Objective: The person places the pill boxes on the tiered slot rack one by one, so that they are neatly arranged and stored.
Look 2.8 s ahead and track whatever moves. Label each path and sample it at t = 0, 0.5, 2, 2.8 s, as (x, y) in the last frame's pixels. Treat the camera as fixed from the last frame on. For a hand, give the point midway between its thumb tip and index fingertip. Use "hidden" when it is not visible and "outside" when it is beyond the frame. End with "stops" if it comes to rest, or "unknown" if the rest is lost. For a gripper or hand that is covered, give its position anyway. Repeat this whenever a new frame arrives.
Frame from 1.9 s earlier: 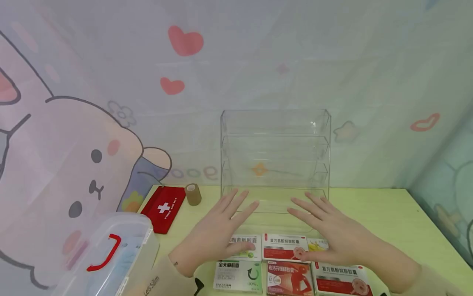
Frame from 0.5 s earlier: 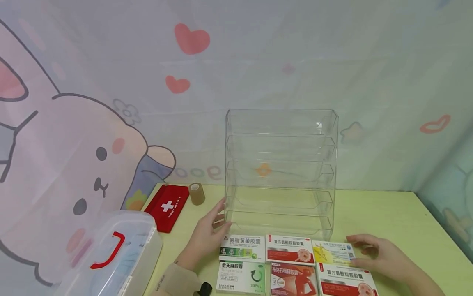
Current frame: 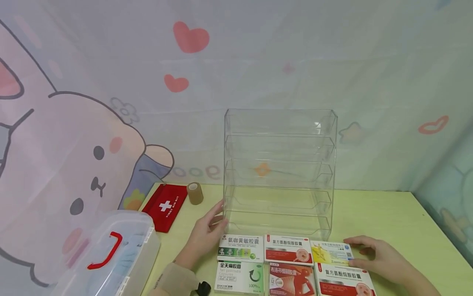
yellow and white pill box: (332, 253) (333, 253) (319, 198) (286, 143)
right hand: (337, 243) (336, 244) (329, 195) (297, 143)

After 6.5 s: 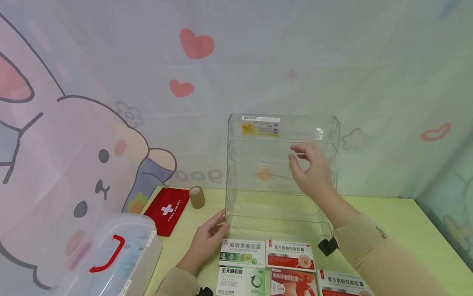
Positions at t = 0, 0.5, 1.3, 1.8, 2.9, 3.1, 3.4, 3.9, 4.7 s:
red and white pill box: (344, 284) (344, 284) (344, 284) (344, 284) (348, 287) (347, 287) (351, 287) (349, 286) (337, 256)
right hand: (286, 153) (305, 185) (318, 224) (323, 243) (346, 271) (346, 271) (347, 269) (348, 267) (342, 240)

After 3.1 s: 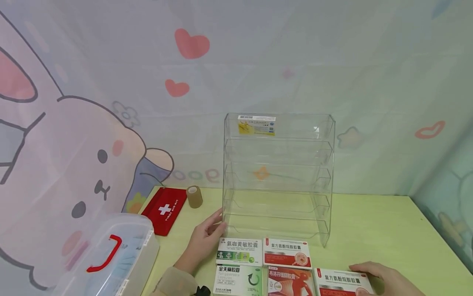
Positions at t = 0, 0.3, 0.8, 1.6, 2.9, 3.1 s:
red and white pill box: (343, 284) (346, 283) (344, 282) (332, 253) (292, 170) (290, 161)
right hand: (343, 268) (344, 266) (345, 264) (338, 237) (303, 167) (302, 158)

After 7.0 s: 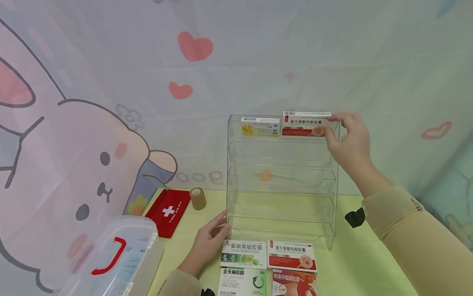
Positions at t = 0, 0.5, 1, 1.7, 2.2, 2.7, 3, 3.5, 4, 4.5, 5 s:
red and white pill box: (292, 256) (292, 256) (292, 256) (292, 256) (292, 256) (289, 256) (290, 257) (291, 257) (293, 259) (294, 258) (295, 246)
right hand: (319, 126) (312, 163) (296, 202) (293, 236) (293, 243) (293, 250) (295, 250) (295, 251) (299, 245) (303, 241) (306, 233)

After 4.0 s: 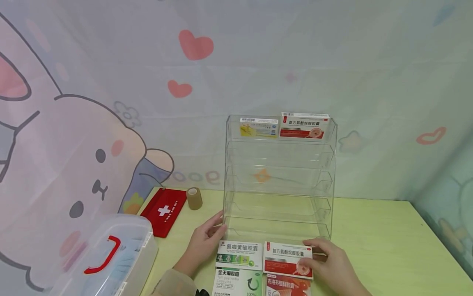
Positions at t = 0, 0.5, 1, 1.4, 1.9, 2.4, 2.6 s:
red and white pill box: (288, 260) (290, 259) (291, 247) (289, 217) (283, 182) (279, 155) (275, 147)
right hand: (295, 246) (299, 243) (302, 234) (303, 212) (297, 180) (292, 155) (288, 147)

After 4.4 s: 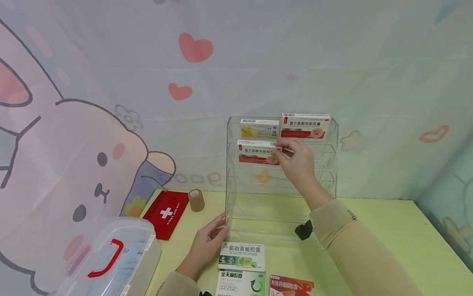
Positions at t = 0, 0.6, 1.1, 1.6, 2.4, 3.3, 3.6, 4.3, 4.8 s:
orange-red ibuprofen box: (291, 287) (291, 287) (291, 287) (291, 287) (291, 287) (291, 287) (292, 286) (293, 281) (292, 264)
right hand: (270, 149) (270, 156) (274, 184) (273, 221) (286, 261) (295, 277) (295, 277) (299, 266) (298, 251)

